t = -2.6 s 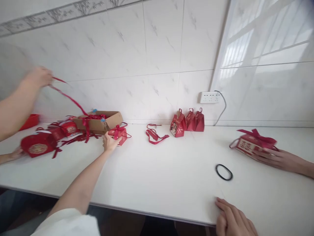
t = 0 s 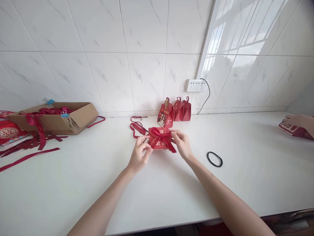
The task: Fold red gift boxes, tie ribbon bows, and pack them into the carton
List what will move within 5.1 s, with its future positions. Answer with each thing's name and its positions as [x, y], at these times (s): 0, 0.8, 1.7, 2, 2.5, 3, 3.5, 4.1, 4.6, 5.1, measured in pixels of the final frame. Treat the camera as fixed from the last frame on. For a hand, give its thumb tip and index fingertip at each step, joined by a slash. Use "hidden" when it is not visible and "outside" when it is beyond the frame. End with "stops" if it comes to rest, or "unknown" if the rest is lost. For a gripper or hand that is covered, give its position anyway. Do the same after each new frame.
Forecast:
red gift box with ribbon bow: [160, 139] [156, 142] [156, 141] [155, 141] [159, 141] [158, 142] [158, 143] [162, 147] [160, 139] [158, 140]
left hand: [152, 147]/[151, 153] [149, 139]/[147, 141] [145, 138]/[145, 144] [145, 138]/[144, 144] [150, 142]/[146, 138] [153, 144]/[146, 132] [153, 149]/[147, 130] [140, 137]/[150, 135] [155, 150]/[146, 129] [128, 137]/[137, 133]
right hand: [171, 131]/[169, 137] [167, 135]/[167, 141] [168, 133]/[170, 142] [167, 133]/[169, 142] [170, 132]/[170, 135] [164, 142]/[165, 130] [170, 149]/[165, 126] [167, 138]/[164, 130] [169, 133]/[158, 136] [173, 129]/[163, 135]

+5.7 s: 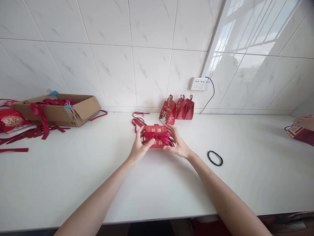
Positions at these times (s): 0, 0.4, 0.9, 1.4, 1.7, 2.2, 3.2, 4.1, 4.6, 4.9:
left hand: [155, 138]/[147, 127] [151, 135]/[148, 139] [152, 135]/[149, 139] [151, 134]/[149, 140] [150, 134]/[148, 141] [149, 135]/[147, 141] [148, 136]/[146, 142] [152, 135]/[148, 141] [149, 133]/[147, 141] [149, 134]/[147, 141]
right hand: [163, 145]/[165, 128] [168, 131]/[171, 139] [170, 130]/[172, 137] [171, 128]/[167, 132] [170, 129]/[169, 135] [169, 130]/[171, 137] [168, 134]/[174, 139] [168, 133]/[173, 140] [168, 132]/[169, 138] [169, 133]/[173, 141]

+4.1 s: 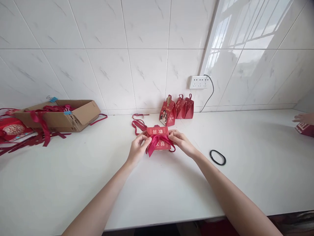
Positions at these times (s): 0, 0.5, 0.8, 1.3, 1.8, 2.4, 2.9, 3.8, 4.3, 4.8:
red gift box with ribbon bow: [158, 139] [159, 139] [158, 139] [158, 140] [159, 140] [159, 140] [169, 149] [221, 154] outside outside
left hand: [152, 137]/[148, 144] [149, 136]/[148, 144] [149, 136]/[147, 144] [150, 136]/[148, 143] [149, 138]/[147, 144] [149, 138]/[145, 146] [157, 142]/[154, 151] [160, 149]/[161, 147] [162, 152]/[163, 152] [189, 175]/[187, 152]
right hand: [168, 134]/[173, 141] [168, 133]/[169, 139] [169, 134]/[174, 142] [168, 134]/[171, 141] [169, 134]/[172, 141] [170, 134]/[172, 142] [172, 169]/[182, 130] [223, 181]/[259, 134] unknown

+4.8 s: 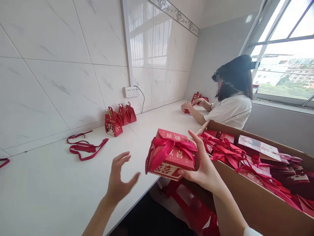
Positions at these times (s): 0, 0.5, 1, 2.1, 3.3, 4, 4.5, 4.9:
red gift box with ribbon bow: [172, 155] [174, 171] [185, 161] [194, 153] [173, 158] [167, 148] [171, 152] [171, 151]
left hand: [136, 168]/[130, 156] [162, 155]/[163, 157] [179, 191]/[179, 198] [147, 151]/[147, 152] [174, 154]/[165, 137] [169, 143]/[158, 136] [172, 150]/[160, 136] [162, 146]/[156, 151]
right hand: [176, 169]/[188, 131] [181, 186]/[180, 139] [190, 186]/[198, 136] [198, 172]/[210, 134] [181, 180]/[187, 139] [182, 160]/[188, 169] [188, 145]/[186, 151] [189, 143]/[189, 153]

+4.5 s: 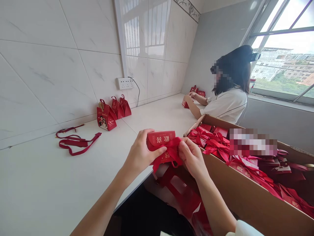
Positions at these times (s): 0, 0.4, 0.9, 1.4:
left hand: [164, 146]/[153, 131] [155, 142]/[148, 147] [153, 142]/[149, 149] [149, 139]/[144, 150]

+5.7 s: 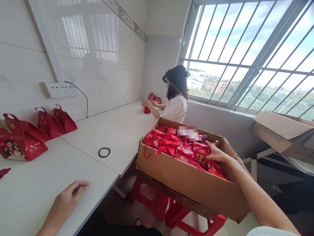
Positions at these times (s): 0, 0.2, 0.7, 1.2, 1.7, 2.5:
red gift box with ribbon bow: [201, 152] [201, 139] [129, 161] [131, 162] [133, 163] [132, 159]
left hand: [82, 185]/[87, 185] [100, 175]/[103, 174] [109, 157]/[102, 171] [85, 160]/[88, 178] [115, 165]/[113, 166] [124, 155]/[114, 154]
right hand: [206, 155]/[204, 140] [200, 145]/[212, 126] [140, 174]/[143, 135] [140, 180]/[151, 139] [142, 178]/[151, 141] [154, 156]/[149, 153]

